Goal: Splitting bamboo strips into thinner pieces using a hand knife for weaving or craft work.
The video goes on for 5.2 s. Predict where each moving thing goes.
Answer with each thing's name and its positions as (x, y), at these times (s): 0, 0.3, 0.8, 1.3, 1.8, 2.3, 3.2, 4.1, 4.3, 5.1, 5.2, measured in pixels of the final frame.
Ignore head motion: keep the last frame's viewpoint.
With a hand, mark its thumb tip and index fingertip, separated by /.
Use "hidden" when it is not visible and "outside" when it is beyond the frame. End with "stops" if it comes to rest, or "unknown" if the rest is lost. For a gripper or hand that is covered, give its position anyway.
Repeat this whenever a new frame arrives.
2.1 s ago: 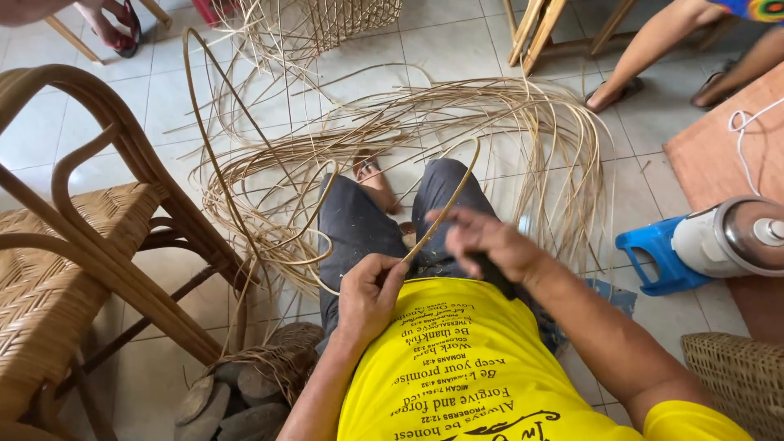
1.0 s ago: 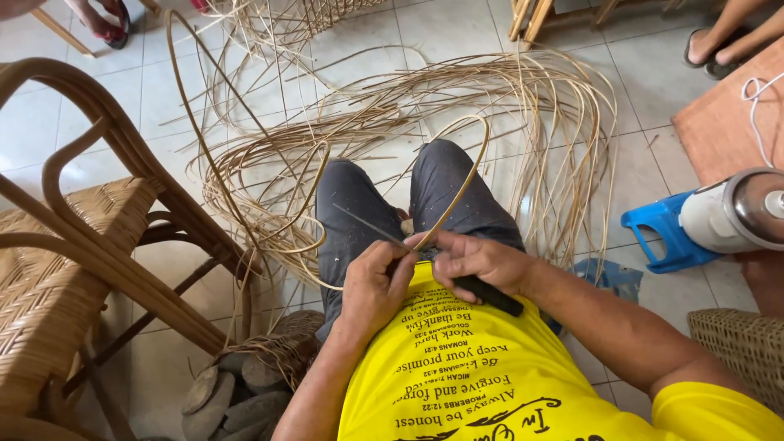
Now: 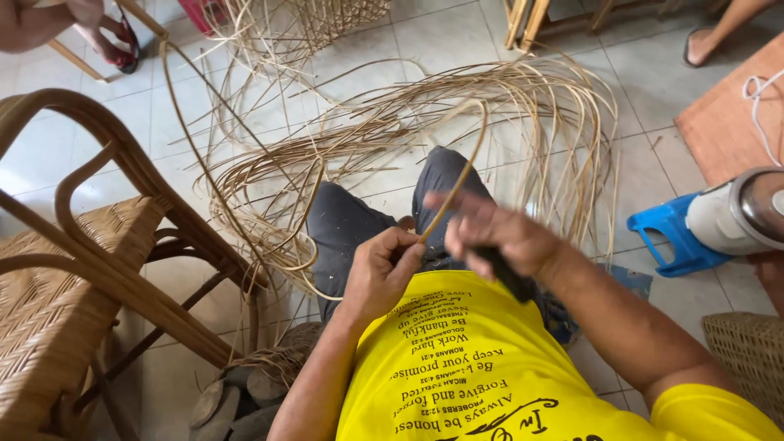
black-handled knife: (475, 245) (493, 223) (484, 244) (457, 178) (442, 174) (410, 245) (412, 244) (409, 248) (403, 247) (455, 229) (418, 259)
long bamboo strip: (431, 228) (439, 243) (435, 247) (424, 263) (387, 242) (416, 222) (413, 221) (409, 224) (409, 224) (405, 234) (409, 227)
left hand: (422, 251)/(427, 249) (421, 268)/(423, 263) (413, 275)/(418, 270) (399, 298)/(401, 296) (361, 267)/(364, 260) (398, 248)/(409, 241) (410, 255)/(416, 259) (405, 258)/(409, 256) (404, 255)/(406, 253) (396, 260)/(402, 256) (394, 259)/(401, 255)
right hand: (466, 223)/(433, 196) (482, 214)/(455, 195) (482, 218)/(454, 198) (476, 190)/(446, 182) (431, 187)/(430, 178) (425, 245)/(403, 221) (424, 253)/(401, 220) (421, 258)/(399, 224) (418, 259)/(397, 220) (443, 219)/(419, 197) (434, 248)/(404, 227)

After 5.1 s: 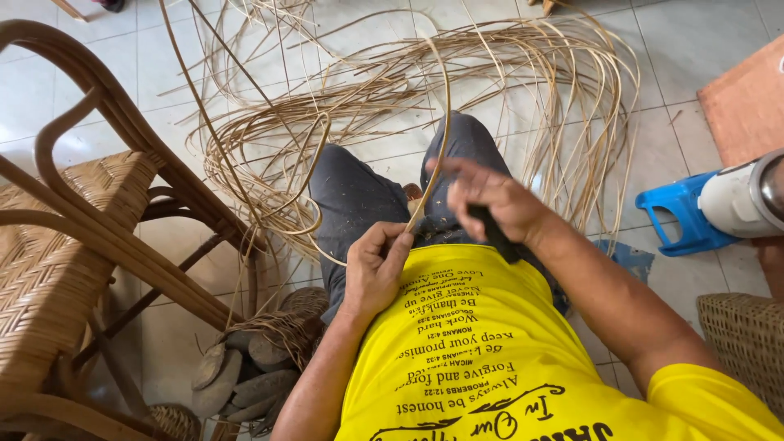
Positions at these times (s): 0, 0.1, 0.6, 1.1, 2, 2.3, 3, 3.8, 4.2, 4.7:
black-handled knife: (472, 208) (431, 237) (492, 189) (526, 142) (586, 155) (591, 150) (505, 135) (492, 208) (495, 202) (469, 223)
long bamboo strip: (419, 211) (423, 204) (424, 226) (435, 185) (426, 189) (421, 186) (462, 179) (422, 225) (420, 230) (417, 236)
left hand: (408, 237)/(414, 234) (405, 236)/(413, 233) (405, 254)/(413, 248) (406, 208)/(414, 197) (362, 80)/(363, 70) (359, 90)/(358, 80) (443, 208)/(450, 173) (401, 251)/(414, 247) (396, 257)/(409, 254) (393, 263)/(404, 258)
right hand: (459, 197)/(435, 173) (447, 227)/(418, 203) (481, 176)/(452, 157) (530, 134)/(513, 121) (594, 149)/(576, 144) (598, 150)/(582, 146) (509, 142)/(498, 140) (474, 198)/(442, 175) (477, 192)/(445, 165) (463, 208)/(434, 182)

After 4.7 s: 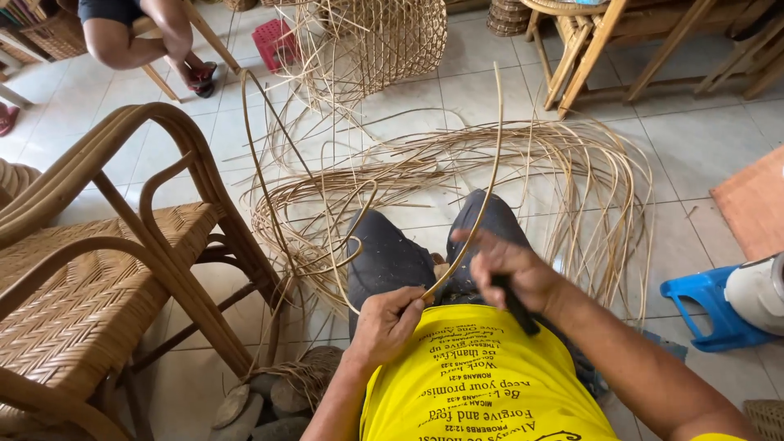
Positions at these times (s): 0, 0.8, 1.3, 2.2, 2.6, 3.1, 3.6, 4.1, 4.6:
black-handled knife: (490, 272) (494, 218) (491, 219) (453, 255) (450, 270) (440, 273) (434, 263) (439, 263) (510, 254)
long bamboo strip: (441, 281) (446, 261) (450, 259) (446, 254) (455, 247) (448, 251) (445, 248) (444, 250) (444, 268)
left hand: (418, 304)/(428, 300) (426, 287)/(433, 287) (434, 279)/(445, 275) (437, 288)/(442, 279) (445, 271)/(454, 278) (438, 279)/(445, 291) (436, 278)/(443, 288) (433, 279)/(431, 288) (423, 289)/(440, 290)
right hand: (484, 257)/(459, 233) (499, 222)/(481, 195) (494, 228)/(475, 200) (462, 265)/(442, 235) (454, 278)/(435, 246) (447, 287)/(431, 249) (445, 278)/(428, 243) (456, 268)/(441, 227) (495, 239)/(472, 212)

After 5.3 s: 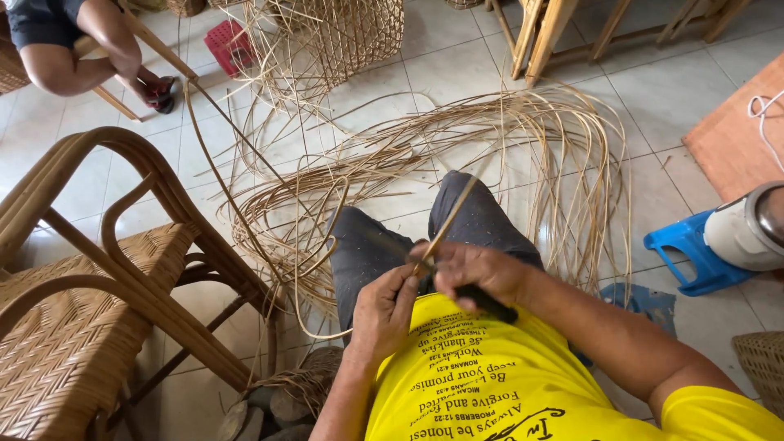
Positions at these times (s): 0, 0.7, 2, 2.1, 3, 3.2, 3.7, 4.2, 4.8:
black-handled knife: (439, 276) (447, 274) (480, 244) (430, 275) (736, 129) (759, 161) (545, 167) (517, 231) (522, 224)
long bamboo strip: (425, 257) (427, 255) (422, 258) (427, 258) (523, 115) (539, 151) (467, 207) (473, 217) (470, 230)
left hand: (413, 282)/(426, 266) (418, 277)/(429, 270) (407, 289)/(420, 285) (407, 286)/(420, 283) (487, 127)/(487, 116) (506, 164)/(507, 154) (450, 225)/(455, 224) (458, 233)/(470, 233) (454, 252)/(466, 251)
right hand: (448, 271)/(415, 249) (452, 262)/(418, 236) (466, 224)/(436, 205) (446, 266)/(413, 248) (759, 130)/(749, 74) (782, 156)/(771, 101) (545, 157)/(529, 130) (508, 213)/(489, 188) (510, 204)/(501, 192)

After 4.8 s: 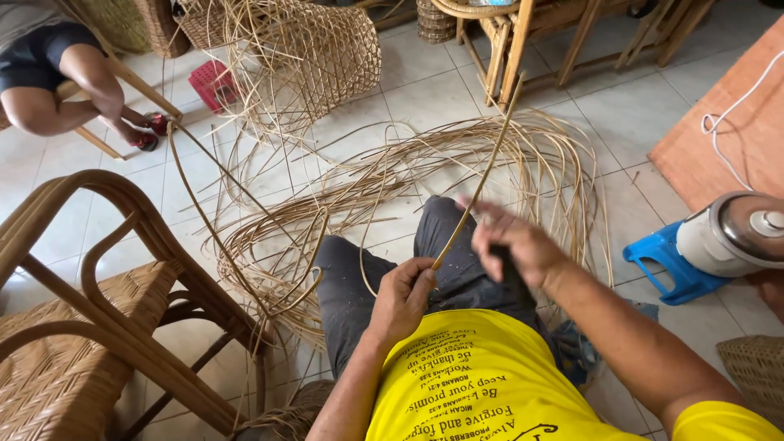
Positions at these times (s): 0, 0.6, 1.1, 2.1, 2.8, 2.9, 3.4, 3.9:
black-handled knife: (494, 243) (463, 273) (492, 238) (461, 229) (483, 208) (481, 225) (467, 269) (522, 233)
long bamboo strip: (445, 251) (437, 261) (424, 262) (441, 302) (453, 250) (449, 250) (472, 254) (456, 253)
left hand: (431, 273)/(443, 271) (422, 278)/(434, 278) (411, 284)/(423, 284) (402, 272)/(418, 253) (442, 275)/(452, 260) (440, 275)/(447, 264) (442, 275)/(451, 267) (438, 272)/(447, 262)
right hand: (481, 224)/(471, 213) (457, 263)/(432, 234) (475, 228)/(453, 205) (466, 239)/(456, 239) (487, 215)/(469, 205) (481, 234)/(458, 220) (479, 261)/(452, 243) (512, 234)/(486, 203)

